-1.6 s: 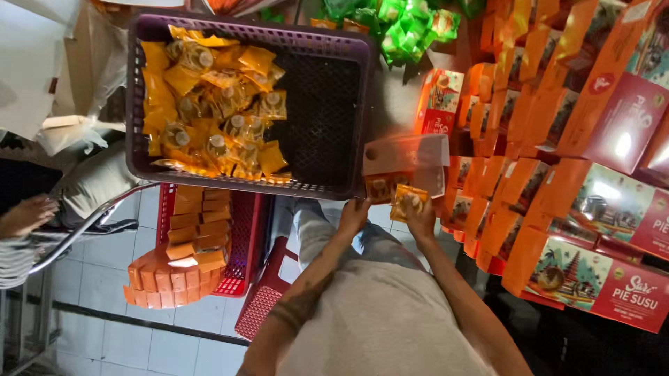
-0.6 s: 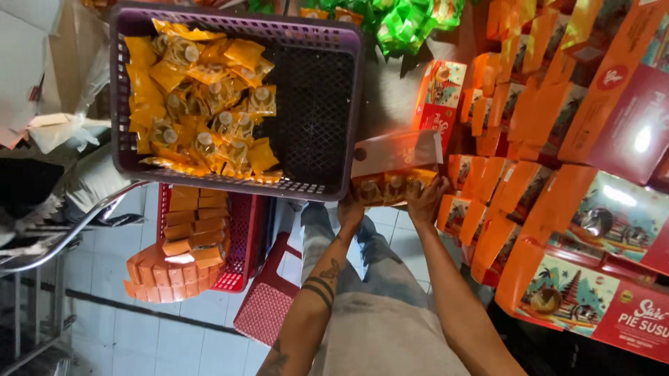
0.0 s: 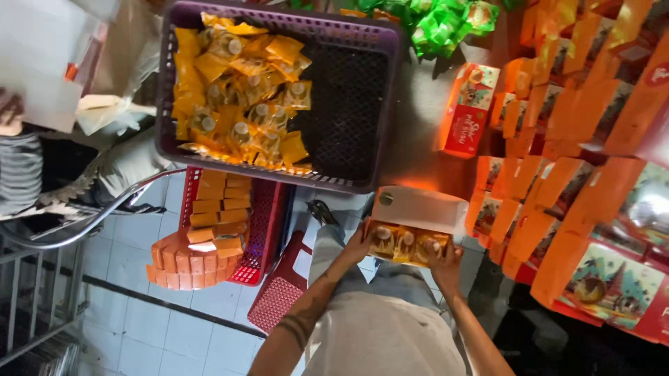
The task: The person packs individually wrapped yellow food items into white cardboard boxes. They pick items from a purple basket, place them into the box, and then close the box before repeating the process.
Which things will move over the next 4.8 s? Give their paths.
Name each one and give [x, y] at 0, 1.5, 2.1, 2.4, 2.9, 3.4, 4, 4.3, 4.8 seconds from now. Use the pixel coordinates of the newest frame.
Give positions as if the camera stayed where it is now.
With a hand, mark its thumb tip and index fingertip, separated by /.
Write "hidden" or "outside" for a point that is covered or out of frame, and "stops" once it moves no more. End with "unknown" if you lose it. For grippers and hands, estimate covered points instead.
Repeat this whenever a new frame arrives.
orange and red Pie Susu box: [414, 228] [270, 189] [247, 210] [257, 203] [276, 202] [379, 177] [434, 101] stops
bunch of yellow wrapped pies: [431, 249] [249, 257] hidden hidden hidden hidden hidden hidden hidden
left hand: [378, 230]/[370, 220] [170, 228]/[229, 186] [162, 222]/[217, 187] [182, 222]/[203, 182] [214, 191]/[242, 177] [366, 167]/[370, 156] [350, 165]/[322, 152] [331, 170]/[301, 159] outside/[220, 0]
right hand: [428, 246]/[448, 240] [261, 282]/[278, 256] [241, 311]/[224, 271] [252, 313]/[240, 286] [272, 322]/[277, 261] [381, 205]/[403, 175] [421, 111]/[448, 85] [406, 121]/[428, 89] [407, 114]/[427, 92]

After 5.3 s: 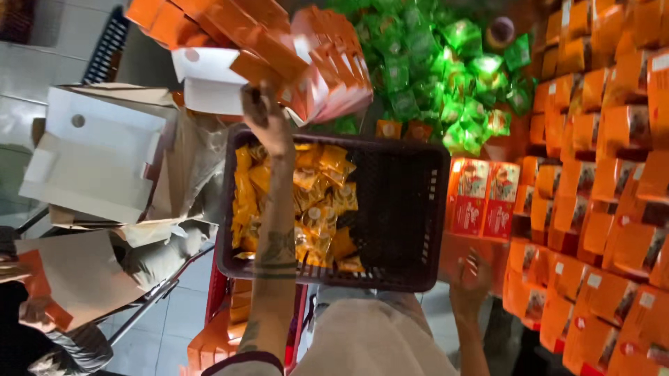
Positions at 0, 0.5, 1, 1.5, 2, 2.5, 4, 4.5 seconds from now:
orange and red Pie Susu box: [267, 57] [323, 140] [256, 118] [383, 208] [386, 218] [388, 231] [387, 191] [387, 191]
empty orange box with white interior: [261, 44] [308, 113] [231, 66] [231, 105] stops
bunch of yellow wrapped pies: hidden hidden hidden hidden hidden [273, 236] [278, 247] [311, 239]
left hand: [265, 90]/[268, 92] [328, 165]/[310, 146] [311, 143]/[299, 145] [403, 266]/[397, 258] [312, 286]/[308, 278] [295, 235]/[291, 235] [274, 241]/[275, 244] [291, 225]/[292, 229]
right hand: [463, 264]/[472, 254] [393, 235]/[427, 200] [442, 258]/[456, 236] [448, 289]/[478, 238] [411, 219]/[401, 203] [362, 224]/[366, 209] [321, 202]/[328, 207] [323, 235]/[324, 238]

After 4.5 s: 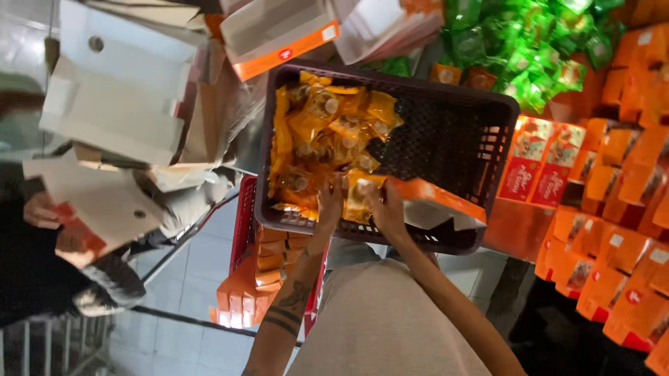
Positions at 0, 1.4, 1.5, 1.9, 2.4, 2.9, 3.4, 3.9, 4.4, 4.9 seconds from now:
bunch of yellow wrapped pies: [361, 194] [409, 166] stops
bunch of yellow wrapped pies: hidden hidden hidden hidden [343, 151] [334, 187] [320, 188] [318, 187] [389, 182] [450, 158]
left hand: [339, 177]/[337, 182] [401, 176]/[398, 152] [400, 169]/[399, 155] [350, 161]/[337, 147] [353, 151]/[338, 148] [335, 178]/[340, 182] [315, 180]/[321, 183] [316, 176]/[315, 176] [396, 176]/[385, 169] [430, 158]/[398, 155]
right hand: [373, 190]/[372, 194] [409, 167]/[419, 170] [406, 169]/[419, 167] [371, 207]/[375, 187] [381, 216]/[381, 193] [336, 199]/[341, 182] [353, 178]/[365, 160] [351, 172]/[360, 166] [400, 169]/[399, 179] [447, 155]/[453, 156]

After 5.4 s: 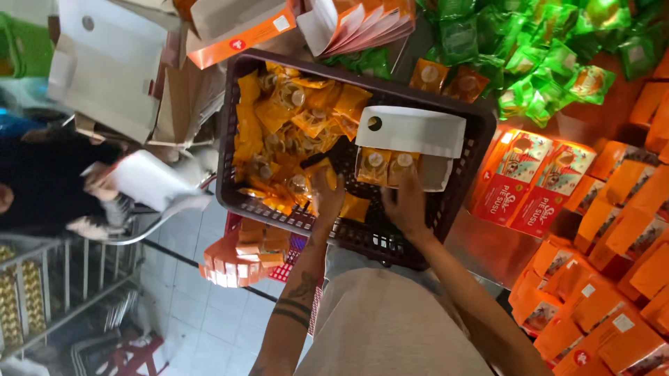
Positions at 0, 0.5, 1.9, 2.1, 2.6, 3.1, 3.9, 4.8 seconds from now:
orange and red Pie Susu box: [409, 147] [409, 147] [409, 147] [409, 147] [409, 147] [409, 147] [409, 147] [377, 154]
bunch of yellow wrapped pies: [373, 165] [373, 165] [373, 165] [373, 165] [373, 165] [373, 165] [373, 165] [346, 169]
bunch of yellow wrapped pies: [402, 168] [402, 168] [402, 168] [402, 168] [402, 168] [402, 168] [402, 168] [374, 173]
bunch of yellow wrapped pies: hidden [344, 210] [249, 231] [263, 219] [328, 193] [398, 199] [433, 170] [399, 173]
left hand: [345, 176]/[334, 165] [353, 213]/[340, 193] [250, 226]/[256, 218] [261, 214]/[269, 209] [294, 176]/[329, 176] [391, 183]/[384, 180] [377, 156]/[349, 157] [335, 162]/[335, 165]
right hand: [386, 191]/[391, 180] [359, 218]/[356, 204] [303, 193]/[314, 197] [303, 195]/[316, 201] [331, 215]/[339, 202] [405, 200]/[409, 184] [421, 175]/[432, 176] [394, 177]/[413, 171]

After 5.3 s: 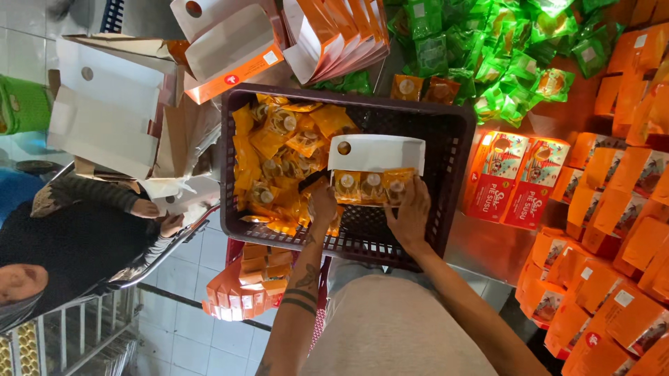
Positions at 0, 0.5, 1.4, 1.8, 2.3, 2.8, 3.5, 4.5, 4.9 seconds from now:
orange and red Pie Susu box: [375, 169] [375, 174] [376, 173] [370, 171] [339, 178] [356, 217] [398, 237] [337, 211] [312, 190]
bunch of yellow wrapped pies: [346, 186] [345, 189] [347, 189] [334, 187] [283, 173] [291, 212] [326, 241] [258, 209] [231, 191]
bunch of yellow wrapped pies: [372, 187] [372, 191] [373, 190] [364, 192] [321, 194] [336, 234] [381, 261] [328, 234] [305, 224]
bunch of yellow wrapped pies: [397, 186] [402, 193] [400, 195] [390, 204] [339, 238] [361, 294] [434, 368] [343, 372] [297, 357]
left hand: [335, 188]/[335, 189] [334, 188]/[330, 185] [334, 188]/[336, 195] [313, 188]/[316, 193] [269, 196]/[304, 182] [291, 265]/[321, 223] [346, 314]/[353, 258] [265, 296]/[298, 246] [225, 278]/[262, 239]
right hand: [387, 205]/[409, 179] [378, 207]/[389, 182] [402, 193]/[419, 184] [390, 205]/[422, 196] [333, 260]/[365, 232] [372, 305]/[414, 266] outside/[410, 364] outside/[333, 353] outside/[285, 336]

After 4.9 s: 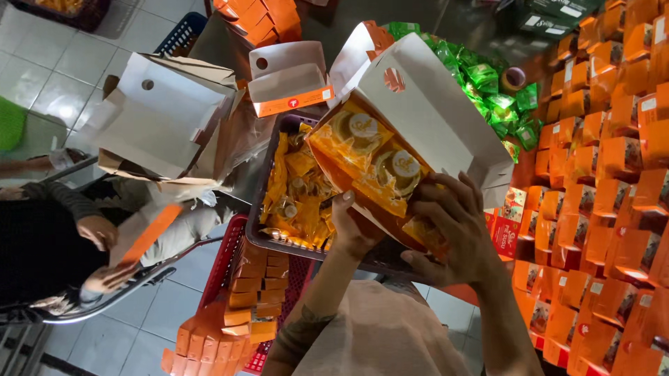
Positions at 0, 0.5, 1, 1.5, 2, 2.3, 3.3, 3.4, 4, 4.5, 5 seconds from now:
orange and red Pie Susu box: [408, 143] [398, 152] [461, 190] [486, 206] [507, 218] [506, 211] [439, 189] [433, 190] [401, 197] [445, 223] [481, 224]
bunch of yellow wrapped pies: [350, 136] [337, 144] [394, 170] [431, 208] [445, 236] [440, 232] [410, 158] [408, 154] hidden hidden hidden
bunch of yellow wrapped pies: [393, 174] [382, 184] [437, 209] [483, 237] [507, 248] [500, 244] [429, 200] [423, 197] hidden hidden hidden
bunch of yellow wrapped pies: [429, 228] [424, 242] [489, 276] [560, 287] [598, 287] [612, 289] [450, 242] [440, 240] hidden hidden hidden
left hand: [348, 191]/[379, 165] [331, 200]/[361, 168] [379, 221]/[413, 193] [444, 271]/[452, 228] [475, 302]/[461, 236] [476, 301]/[452, 231] [385, 175]/[428, 176] [378, 169]/[419, 184] [371, 164]/[391, 169] [431, 193]/[396, 179] [487, 200]/[456, 197]
right hand: [399, 262]/[412, 220] [391, 288]/[406, 241] [466, 321]/[467, 267] [534, 324]/[550, 281] [581, 313]/[579, 273] [602, 311]/[604, 278] [460, 271]/[505, 222] [449, 266]/[504, 217] [405, 273]/[428, 229] [452, 309]/[479, 252] [508, 287]/[510, 254]

